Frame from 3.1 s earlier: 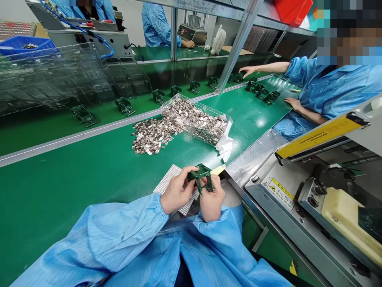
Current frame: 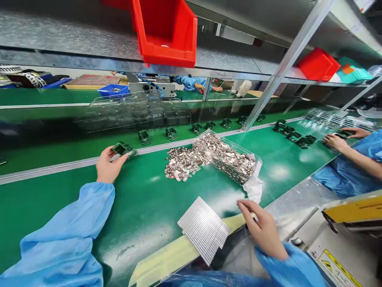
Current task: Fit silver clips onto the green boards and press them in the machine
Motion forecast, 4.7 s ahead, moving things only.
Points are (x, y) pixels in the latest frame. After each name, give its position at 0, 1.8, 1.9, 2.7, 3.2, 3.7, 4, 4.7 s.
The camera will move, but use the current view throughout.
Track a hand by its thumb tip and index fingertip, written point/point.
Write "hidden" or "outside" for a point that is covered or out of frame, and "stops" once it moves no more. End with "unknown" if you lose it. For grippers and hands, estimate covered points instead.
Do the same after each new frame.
green plastic board: (122, 150) (123, 139) stops
green plastic board: hidden (105, 176) (118, 181) (136, 195) (208, 217) (209, 220) (207, 220) (206, 223)
left hand: (127, 153)/(115, 145) (97, 185)/(100, 182) (110, 193)/(113, 190) (144, 205)/(138, 184) (215, 231)/(206, 207) (210, 230)/(207, 209) (206, 223)/(205, 210) (208, 223)/(206, 213)
right hand: (240, 207)/(236, 204) (212, 169)/(213, 169) (214, 170)/(214, 168) (229, 211)/(228, 209) (228, 231)/(226, 231) (212, 224)/(211, 224) (211, 224)/(211, 225) (212, 225)/(213, 228)

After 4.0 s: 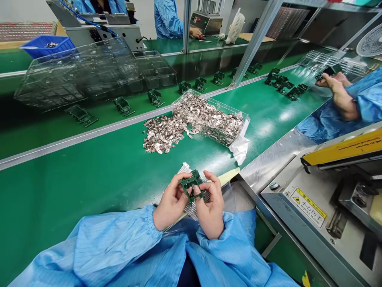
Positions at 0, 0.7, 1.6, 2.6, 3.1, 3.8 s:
green plastic board: (193, 187) (191, 190) (211, 182) (212, 180) (215, 185) (211, 188)
left hand: (192, 190)/(191, 177) (193, 190)/(191, 181) (217, 186)/(210, 173) (214, 184)/(210, 172) (212, 190)/(214, 177) (212, 192)/(211, 178)
right hand: (197, 189)/(197, 190) (198, 190)/(199, 192) (207, 202)/(202, 212) (228, 204)/(222, 203) (217, 187)/(217, 194) (223, 200)/(232, 178)

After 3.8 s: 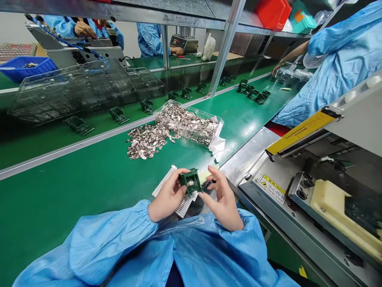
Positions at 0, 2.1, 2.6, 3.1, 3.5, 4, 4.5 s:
green plastic board: (362, 211) (254, 195) (214, 176) (27, 141) (38, 133) (45, 136) (45, 136)
green plastic board: (190, 182) (365, 214) hidden hidden hidden hidden hidden
left hand: (191, 184)/(191, 174) (256, 205)/(262, 193) (207, 191)/(224, 167) (43, 142)/(5, 139) (44, 135)/(22, 127) (165, 195)/(172, 179) (171, 201)/(181, 188)

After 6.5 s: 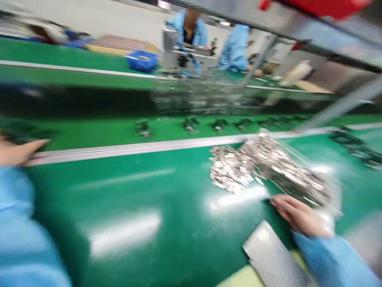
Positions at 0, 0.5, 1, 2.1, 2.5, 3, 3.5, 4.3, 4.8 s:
green plastic board: hidden (230, 218) (336, 285) outside (323, 286) outside outside outside outside

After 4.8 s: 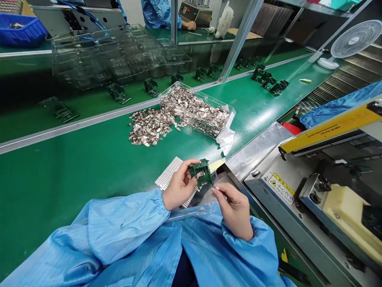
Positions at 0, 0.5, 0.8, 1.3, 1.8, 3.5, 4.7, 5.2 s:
green plastic board: (373, 220) (373, 220) (373, 220) (373, 220) (373, 220) outside (256, 199) (250, 195)
green plastic board: (201, 172) (192, 164) (194, 166) (200, 170) (201, 173) outside outside hidden
left hand: (201, 177)/(199, 164) (194, 167)/(187, 156) (196, 169)/(191, 158) (196, 176)/(197, 163) (197, 179)/(198, 166) outside (257, 213)/(266, 194) (248, 205)/(263, 190)
right hand: (213, 190)/(208, 188) (206, 198)/(204, 204) (209, 188)/(206, 188) (201, 174)/(200, 174) (201, 174)/(208, 172) outside unknown

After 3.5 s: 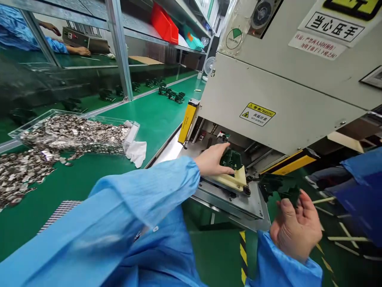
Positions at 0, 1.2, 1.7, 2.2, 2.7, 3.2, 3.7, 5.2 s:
green plastic board: (230, 159) (168, 190) (158, 190) hidden hidden hidden hidden hidden
green plastic board: (281, 194) (226, 165) hidden hidden hidden hidden hidden hidden
left hand: (233, 173)/(232, 149) (164, 202)/(173, 181) (151, 201)/(164, 180) unknown

